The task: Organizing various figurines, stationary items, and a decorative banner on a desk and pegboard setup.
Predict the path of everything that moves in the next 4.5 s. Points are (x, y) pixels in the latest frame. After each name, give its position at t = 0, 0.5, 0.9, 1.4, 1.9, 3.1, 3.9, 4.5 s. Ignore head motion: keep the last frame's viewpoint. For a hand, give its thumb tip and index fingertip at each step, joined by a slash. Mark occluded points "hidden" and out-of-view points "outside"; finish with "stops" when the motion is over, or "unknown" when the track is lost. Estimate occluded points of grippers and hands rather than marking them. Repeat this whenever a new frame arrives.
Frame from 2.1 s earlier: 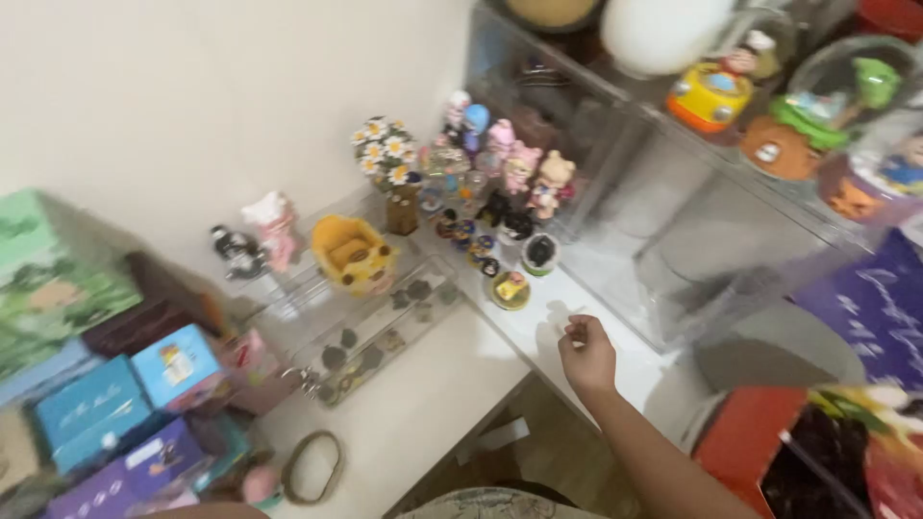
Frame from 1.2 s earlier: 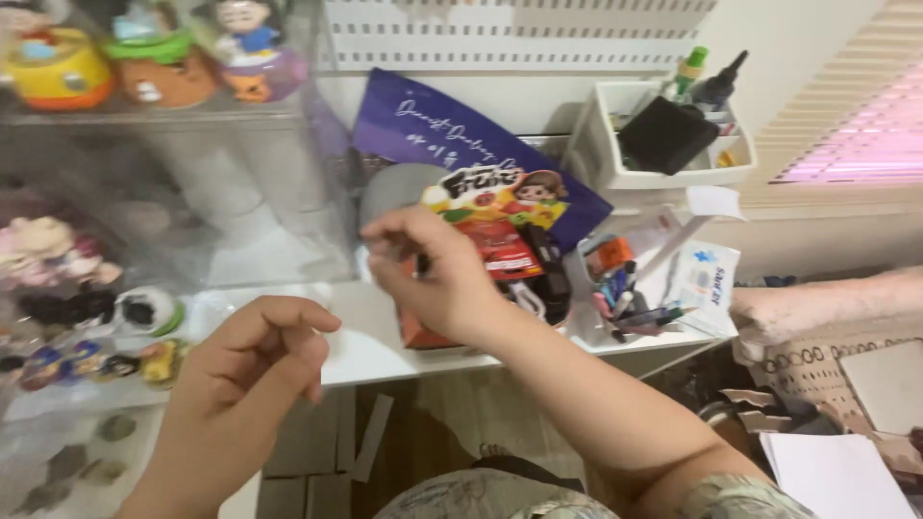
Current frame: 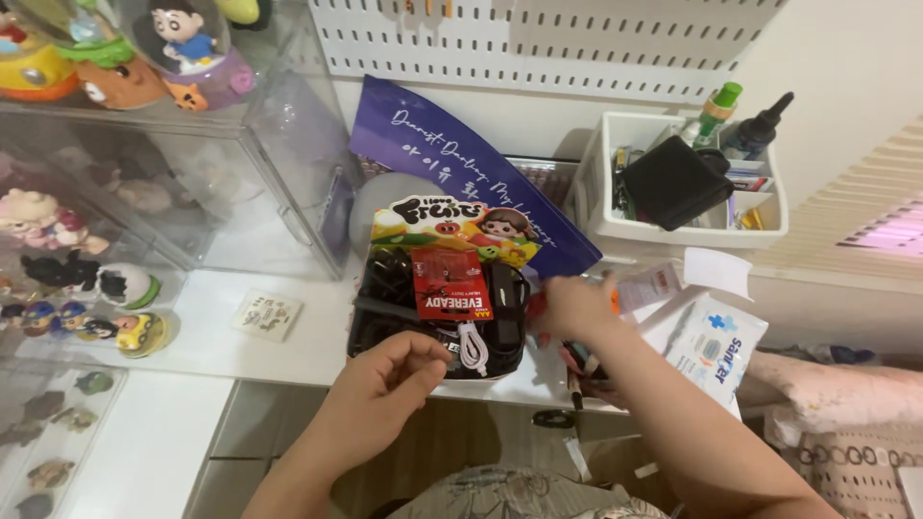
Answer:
figurine with red hat: (542, 308) (585, 256) (294, 333) outside outside outside outside outside
left hand: (439, 371)/(445, 363) (426, 372)/(433, 361) (210, 474)/(245, 353) outside outside outside outside outside
right hand: (537, 336)/(550, 311) (587, 293)/(586, 222) (247, 369)/(173, 319) outside outside outside outside outside

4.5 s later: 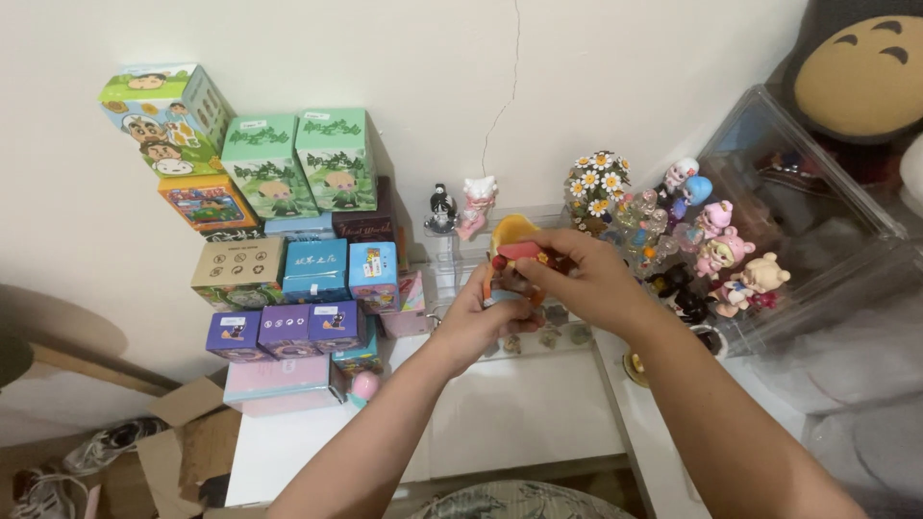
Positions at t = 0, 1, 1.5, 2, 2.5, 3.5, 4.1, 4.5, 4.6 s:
figurine with red hat: (518, 270) (477, 310) (471, 316) (480, 300) stops
left hand: (521, 306)/(519, 273) (418, 309)/(415, 278) (418, 311)/(415, 282) (446, 294)/(448, 268) (590, 298)/(597, 281) outside outside outside outside
right hand: (523, 268)/(520, 246) (470, 315)/(469, 290) (465, 320)/(465, 293) (491, 306)/(499, 270) (693, 299)/(705, 276) outside outside outside outside

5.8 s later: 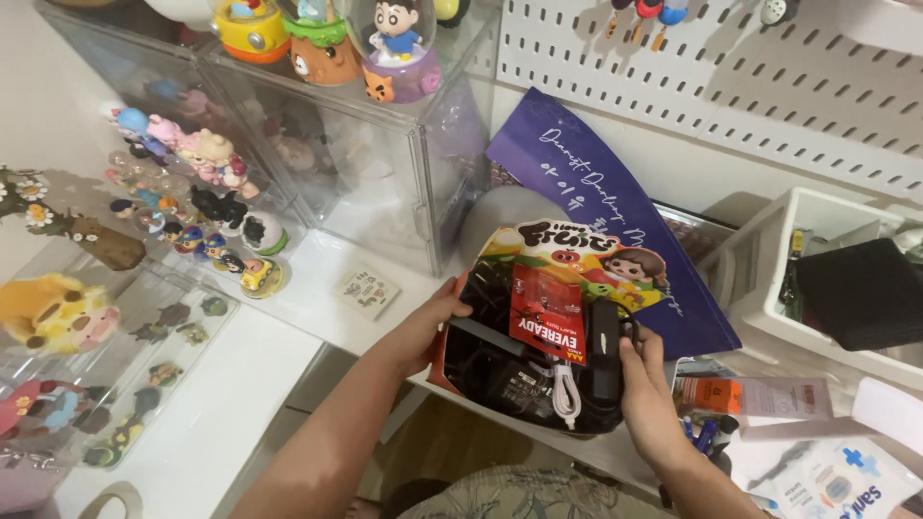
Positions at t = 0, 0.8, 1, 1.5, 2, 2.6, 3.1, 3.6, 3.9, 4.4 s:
Fruits display box of chargers and batteries: (537, 334) (582, 258) (589, 256) (568, 273) (542, 320) (539, 325) (539, 329) (540, 331) stops
left hand: (464, 307)/(467, 274) (474, 229)/(494, 197) (485, 224)/(508, 228) (475, 241)/(510, 260) (471, 292)/(493, 283) (465, 294)/(480, 301) (464, 299)/(474, 297) (470, 287)/(480, 281) (476, 288)/(488, 293) (485, 287)/(496, 297)
right hand: (627, 341)/(618, 330) (718, 254)/(688, 242) (727, 249)/(684, 234) (678, 273)/(637, 260) (640, 315)/(604, 307) (639, 327)/(621, 324) (639, 339)/(637, 319) (639, 344)/(636, 328) (644, 348)/(641, 333) (641, 363)/(637, 355)

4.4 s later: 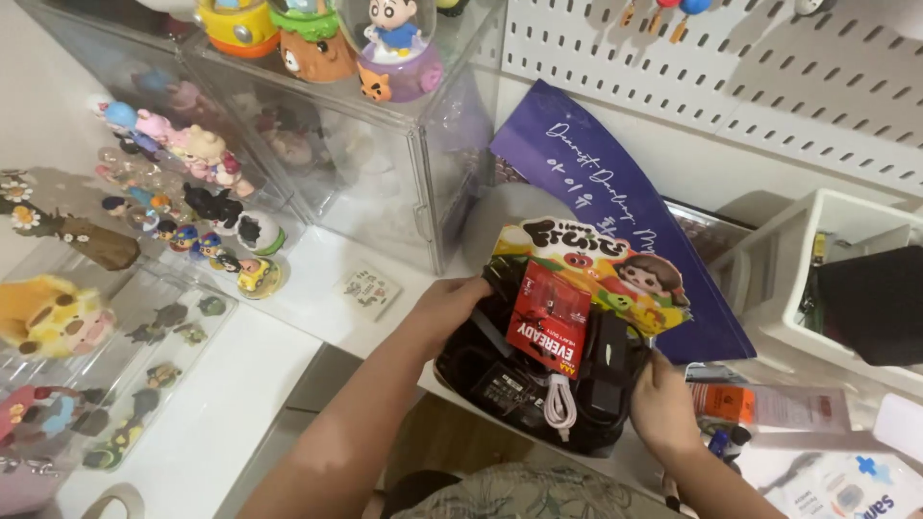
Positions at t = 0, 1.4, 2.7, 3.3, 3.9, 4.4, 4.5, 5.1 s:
small white patterned card: (369, 291) (323, 322) (207, 380) (217, 381) stops
Fruits display box of chargers and batteries: (548, 337) (539, 325) (317, 239) (325, 243) stops
gray oval zip case: (511, 213) (511, 213) (511, 213) (511, 213) (494, 236) (510, 279) (490, 300) (484, 214)
left hand: (489, 284)/(499, 293) (342, 343)/(313, 295) (227, 394)/(175, 369) (235, 379)/(158, 375) (317, 372)/(267, 363) (453, 373)/(426, 306) (486, 359)/(449, 296) (505, 263)/(457, 229)
right hand: (650, 361)/(646, 352) (604, 370)/(595, 362) (379, 275)/(370, 290) (436, 290)/(438, 289) (484, 254)/(529, 259) (555, 313)/(516, 321) (542, 331)/(504, 335) (563, 332)/(557, 322)

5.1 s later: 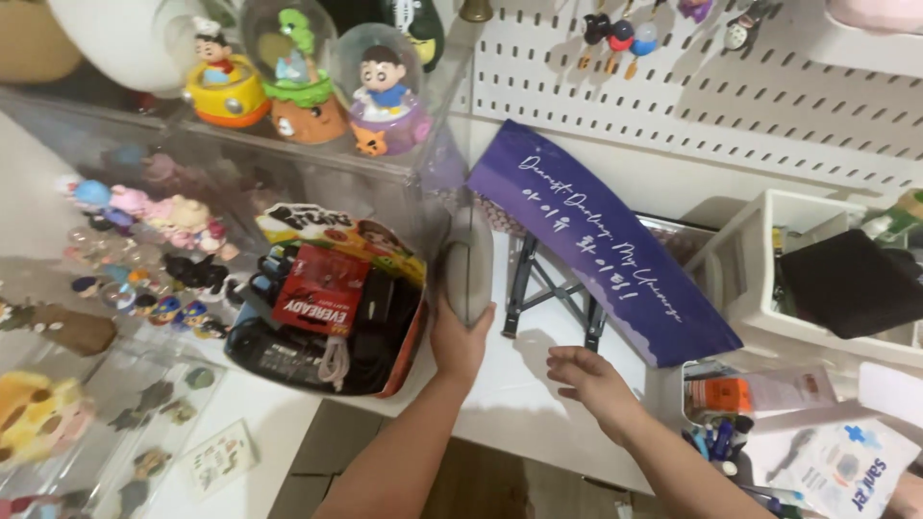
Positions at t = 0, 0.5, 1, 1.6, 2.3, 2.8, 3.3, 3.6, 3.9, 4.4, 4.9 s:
gray oval zip case: (467, 262) (464, 246) (464, 243) (461, 238) (445, 242) (448, 244) (466, 245) stops
purple banner with white lettering: (598, 242) (584, 230) (580, 226) (569, 218) (575, 281) (572, 284) (574, 270) (488, 302) (486, 357) (542, 386) (568, 389)
left hand: (494, 306)/(445, 280) (490, 276)/(445, 266) (495, 270)/(450, 259) (497, 264)/(450, 256) (496, 282)/(462, 302) (511, 256)/(542, 256) (574, 281)/(533, 238) (502, 352)/(497, 339) (473, 394)/(466, 382) (513, 418)/(512, 442) (719, 467)/(703, 432)
right hand: (557, 364)/(549, 354) (631, 280)/(650, 241) (629, 244)/(637, 238) (632, 253)/(640, 237) (648, 288)/(646, 273) (645, 303)/(634, 297) (640, 324)/(634, 313) (583, 312)/(575, 297) (543, 342)/(540, 320) (607, 364)/(601, 337) (804, 411)/(797, 391)

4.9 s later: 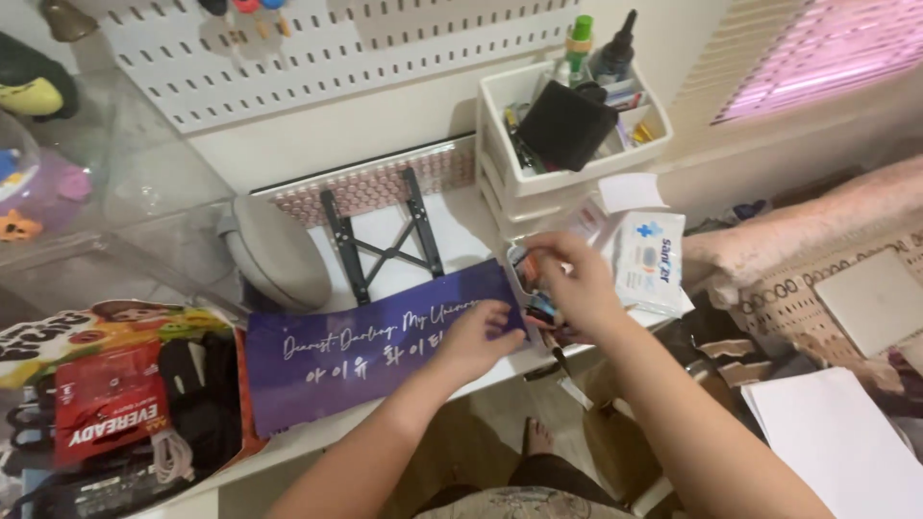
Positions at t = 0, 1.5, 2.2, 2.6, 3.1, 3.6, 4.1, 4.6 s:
white cup of pens: (548, 317) (503, 338) (378, 117) outside outside outside outside outside
white cup with orange box and paper packet: (531, 268) (549, 285) (535, 126) outside outside outside outside outside
left hand: (519, 336)/(504, 314) (523, 366)/(483, 337) (393, 163)/(322, 77) outside outside outside outside outside
right hand: (539, 260)/(530, 247) (555, 318)/(561, 264) (529, 173)/(562, 71) outside outside outside outside outside

